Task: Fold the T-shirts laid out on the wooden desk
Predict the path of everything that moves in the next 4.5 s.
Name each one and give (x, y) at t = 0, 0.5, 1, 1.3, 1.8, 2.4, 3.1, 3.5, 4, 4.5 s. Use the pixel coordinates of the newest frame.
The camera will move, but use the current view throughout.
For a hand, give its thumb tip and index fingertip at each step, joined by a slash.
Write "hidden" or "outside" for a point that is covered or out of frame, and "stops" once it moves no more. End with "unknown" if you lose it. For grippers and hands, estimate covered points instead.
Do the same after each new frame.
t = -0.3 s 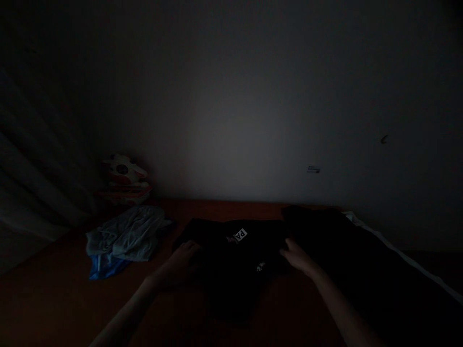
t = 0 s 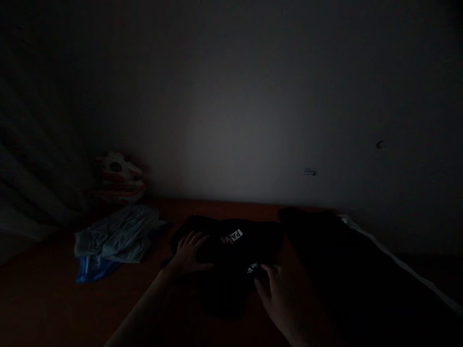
black T-shirt with white logo: (228, 260) (244, 264) (226, 271) (248, 269) (246, 271) (241, 281) (241, 282) (237, 279) (243, 285) (241, 266)
left hand: (213, 266)/(209, 236) (221, 249)/(225, 247) (202, 274)/(203, 276) (209, 263)/(209, 269) (213, 251)/(214, 249) (200, 247)/(204, 238) (194, 245)/(193, 244) (165, 234)/(165, 229) (168, 254)/(169, 250) (177, 212)/(173, 203)
right hand: (258, 277)/(260, 266) (251, 280)/(258, 265) (251, 268)/(242, 254) (274, 252)/(274, 250) (266, 264)/(269, 250) (261, 237)/(267, 229) (267, 244)/(267, 239) (272, 248)/(273, 243) (292, 269)/(280, 255) (280, 220)/(280, 214)

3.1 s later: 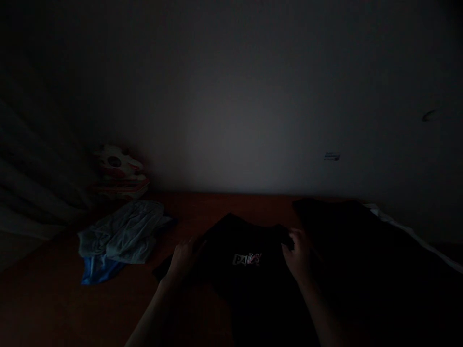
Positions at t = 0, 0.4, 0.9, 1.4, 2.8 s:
black T-shirt with white logo: (255, 284) (250, 282) (259, 291) (256, 272) (235, 267)
left hand: (201, 243)/(200, 241) (170, 233)/(169, 227) (172, 256)/(174, 251) (178, 210)/(174, 199) (119, 269)/(118, 260)
right hand: (284, 242)/(284, 237) (290, 247)/(291, 242) (315, 271)/(299, 254) (302, 217)/(299, 208) (270, 253)/(274, 238)

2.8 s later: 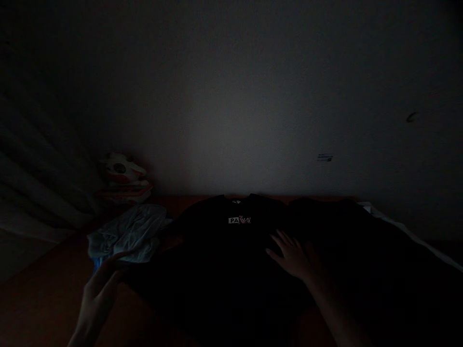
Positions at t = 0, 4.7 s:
black T-shirt with white logo: (235, 265) (228, 278)
left hand: (127, 266)/(125, 259) (158, 216)/(156, 204)
right hand: (268, 250)/(271, 237) (269, 261)/(273, 258)

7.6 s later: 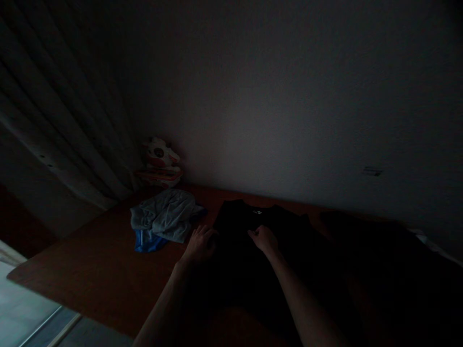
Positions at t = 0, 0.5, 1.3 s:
black T-shirt with white logo: (252, 263) (253, 264) (264, 270)
left hand: (211, 244)/(218, 237) (213, 247)/(220, 241) (227, 238)/(227, 237)
right hand: (249, 231)/(253, 237) (249, 229)/(254, 231) (251, 256)/(252, 261)

